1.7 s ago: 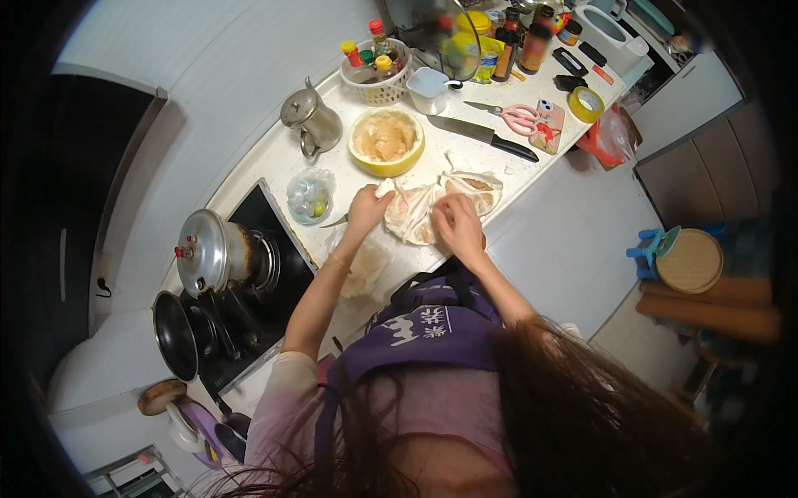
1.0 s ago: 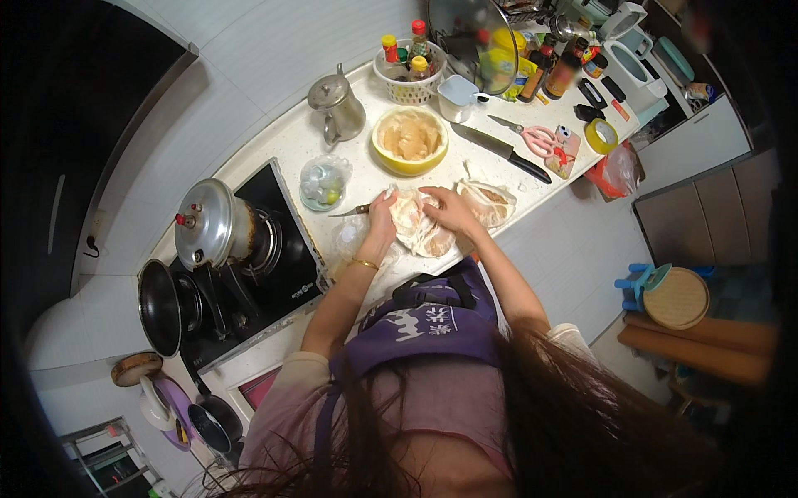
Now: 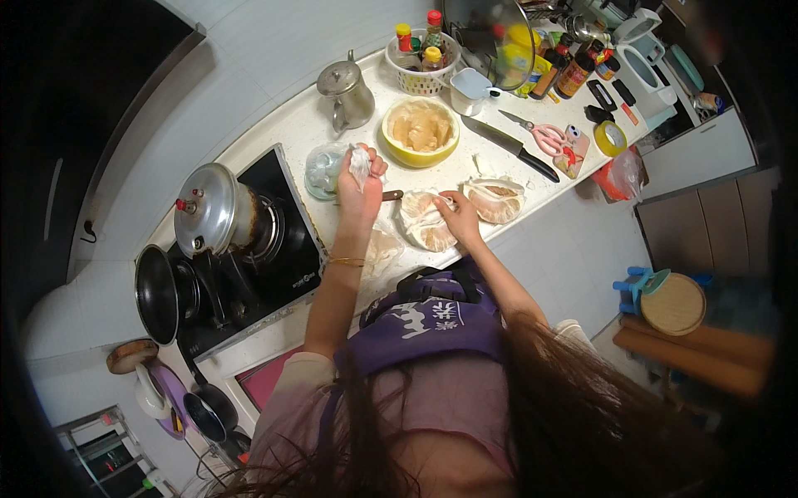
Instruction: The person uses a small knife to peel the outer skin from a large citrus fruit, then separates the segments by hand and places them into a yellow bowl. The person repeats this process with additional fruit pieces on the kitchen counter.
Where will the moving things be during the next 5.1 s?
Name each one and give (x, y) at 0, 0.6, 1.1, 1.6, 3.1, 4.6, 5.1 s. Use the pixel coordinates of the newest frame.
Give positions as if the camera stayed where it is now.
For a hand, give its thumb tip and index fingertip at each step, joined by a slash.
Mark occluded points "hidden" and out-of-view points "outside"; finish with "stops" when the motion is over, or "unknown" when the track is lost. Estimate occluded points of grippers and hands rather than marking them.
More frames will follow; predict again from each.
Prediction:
peeled pomelo half: (428, 220) (423, 228) (423, 229) (424, 226) (431, 234) (437, 226) (454, 220)
left hand: (356, 155)/(367, 154) (386, 218)/(381, 214) (399, 179)/(398, 180) (403, 113)/(408, 108) (427, 228)/(435, 207) (427, 208)/(427, 204) (472, 188)/(469, 169)
right hand: (435, 201)/(442, 199) (430, 209)/(438, 198) (430, 210)/(437, 200) (429, 210)/(436, 200) (439, 230)/(445, 206) (483, 207)/(492, 195) (490, 195)/(508, 190)

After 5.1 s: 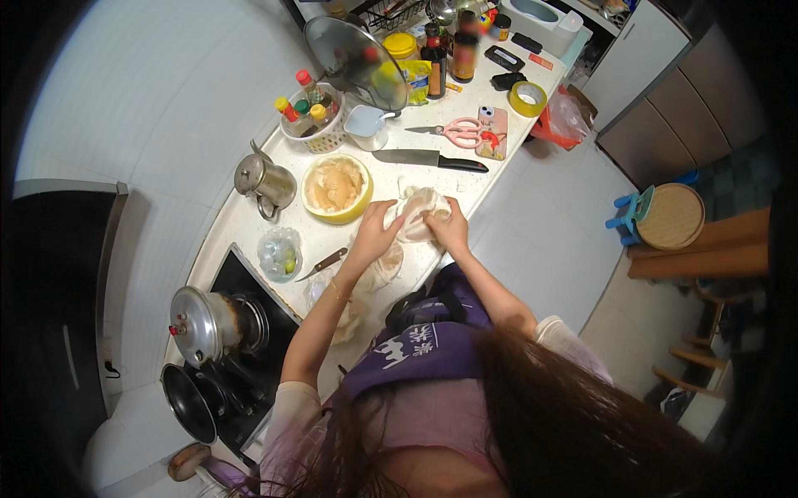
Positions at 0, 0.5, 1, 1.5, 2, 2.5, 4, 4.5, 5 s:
peeled pomelo chunk: (419, 212) (427, 208) (427, 221) (421, 216) (406, 210) (385, 232) (313, 288) (321, 287) (343, 273)
left hand: (401, 220)/(393, 202) (417, 189)/(421, 195) (406, 204)/(425, 207) (399, 218)/(424, 208) (383, 213)/(406, 206) (361, 235)/(400, 228) (321, 295)/(297, 276) (319, 290)/(307, 276) (323, 286)/(329, 264)
right hand: (425, 216)/(442, 201) (434, 210)/(430, 181) (430, 220)/(412, 194) (420, 219)/(399, 192) (402, 207)/(385, 178) (384, 232)/(363, 206) (334, 302)/(299, 275) (345, 303)/(314, 271) (371, 264)/(340, 248)

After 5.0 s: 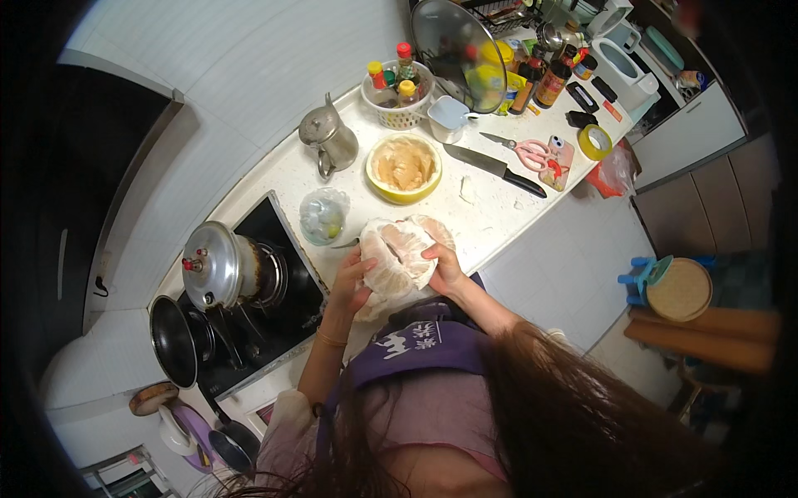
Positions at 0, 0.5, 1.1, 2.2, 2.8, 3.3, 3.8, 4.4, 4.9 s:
peeled pomelo chunk: (399, 254) (475, 223) (466, 223) (459, 221) stops
single pomelo segment: hidden (349, 277) (357, 262) (361, 260) (375, 242) (376, 244) (370, 247) (362, 250) (363, 253)
left hand: (372, 261)/(381, 240) (342, 262)/(369, 245) (344, 250)/(367, 232) (365, 280)/(363, 285) (350, 293)/(356, 301) (364, 298)/(356, 301) (366, 274)/(361, 270) (357, 278)/(359, 275) (363, 284)/(365, 289)
right hand: (428, 252)/(398, 228) (496, 212)/(460, 202) (487, 206)/(486, 204) (376, 263)/(371, 257) (387, 243)/(381, 242) (390, 241)/(374, 249) (374, 261)/(375, 243) (367, 266)/(370, 241) (366, 267)/(366, 250)

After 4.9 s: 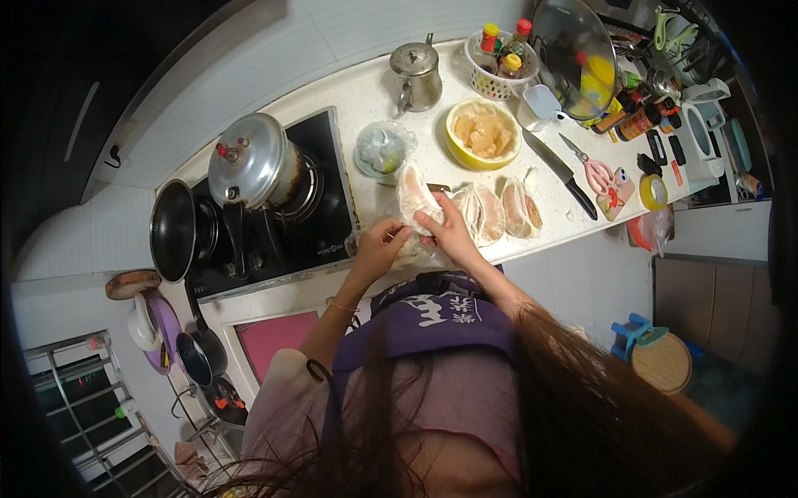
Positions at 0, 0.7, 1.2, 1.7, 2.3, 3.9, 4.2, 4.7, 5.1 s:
single pomelo segment: (418, 199) (404, 186) (400, 211) (361, 221) (375, 178) (400, 174) (405, 171) (406, 170) (405, 177)
small wooden-handled knife: (438, 188) (438, 188) (438, 188) (403, 193) (410, 209) (412, 240) (415, 245) (417, 242) (423, 227)
left hand: (406, 230)/(405, 236) (393, 217)/(393, 224) (382, 223)/(392, 221) (344, 211)/(369, 210) (354, 169)/(384, 165) (380, 161)/(412, 162) (384, 159)/(415, 158) (389, 161)/(420, 161) (387, 163)/(422, 163)
right hand: (417, 214)/(421, 198) (413, 205)/(424, 179) (408, 218)/(408, 210) (428, 194)/(423, 185) (441, 220)/(435, 211) (442, 235)/(447, 217) (439, 243)/(444, 225) (439, 240)/(443, 221) (446, 231)/(449, 216)

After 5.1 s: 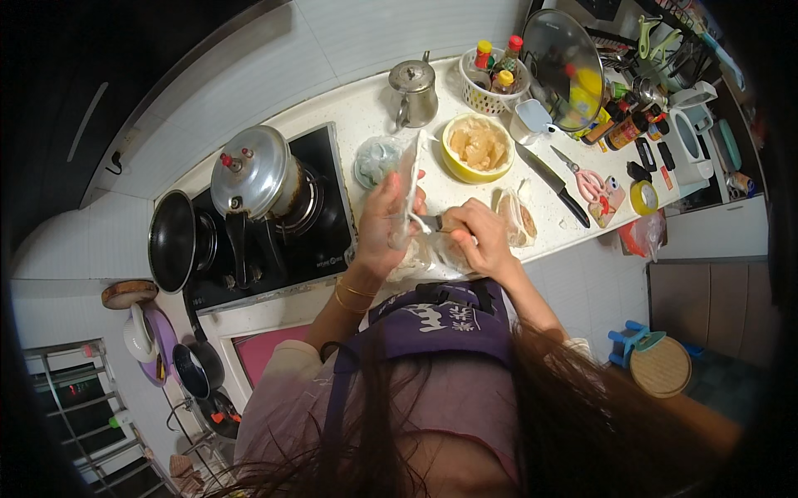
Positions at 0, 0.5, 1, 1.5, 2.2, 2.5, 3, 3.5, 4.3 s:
single pomelo segment: (405, 187) (403, 179) (395, 173) (397, 175) (407, 172) (412, 175) (414, 178) (413, 177) (416, 187)
small wooden-handled knife: (430, 223) (420, 241) (437, 239) (435, 236) (432, 230) (435, 228) (431, 228) (429, 227) (465, 198)
left hand: (388, 173)/(421, 174) (382, 170)/(408, 168) (371, 169)/(391, 168) (371, 172)/(394, 164) (382, 168)/(404, 173) (389, 166)/(413, 167) (385, 169)/(415, 165) (387, 170)/(414, 165) (392, 173)/(414, 169)
right hand: (446, 237)/(448, 223) (440, 249)/(442, 233) (454, 247)/(456, 232) (452, 244)/(454, 228) (446, 240)/(449, 222) (454, 233)/(444, 233) (449, 239)/(454, 220) (446, 237)/(452, 219) (478, 214)/(473, 201)

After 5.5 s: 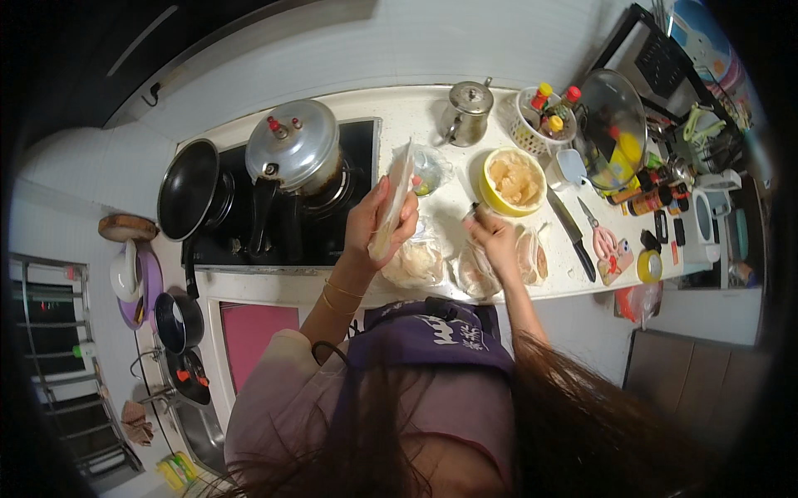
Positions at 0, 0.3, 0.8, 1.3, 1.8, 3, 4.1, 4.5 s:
single pomelo segment: (394, 199) (377, 191) (425, 192) (433, 193) (410, 173) (448, 190) (465, 210) (463, 213)
small wooden-handled knife: (478, 213) (429, 250) (467, 240) (479, 233) (472, 254) (461, 245) (471, 250) (468, 248)
left hand: (379, 177)/(418, 180) (359, 166)/(404, 164) (408, 165)/(448, 171) (414, 162)/(450, 162) (382, 150)/(414, 138) (434, 166)/(471, 173) (455, 181)/(482, 194) (450, 180)/(477, 188)
right hand: (467, 221)/(470, 215) (423, 257)/(431, 255) (480, 257)/(485, 242) (491, 254)/(488, 239) (478, 280)/(498, 262) (478, 267)/(482, 245) (492, 262)/(494, 244) (488, 261)/(490, 243)

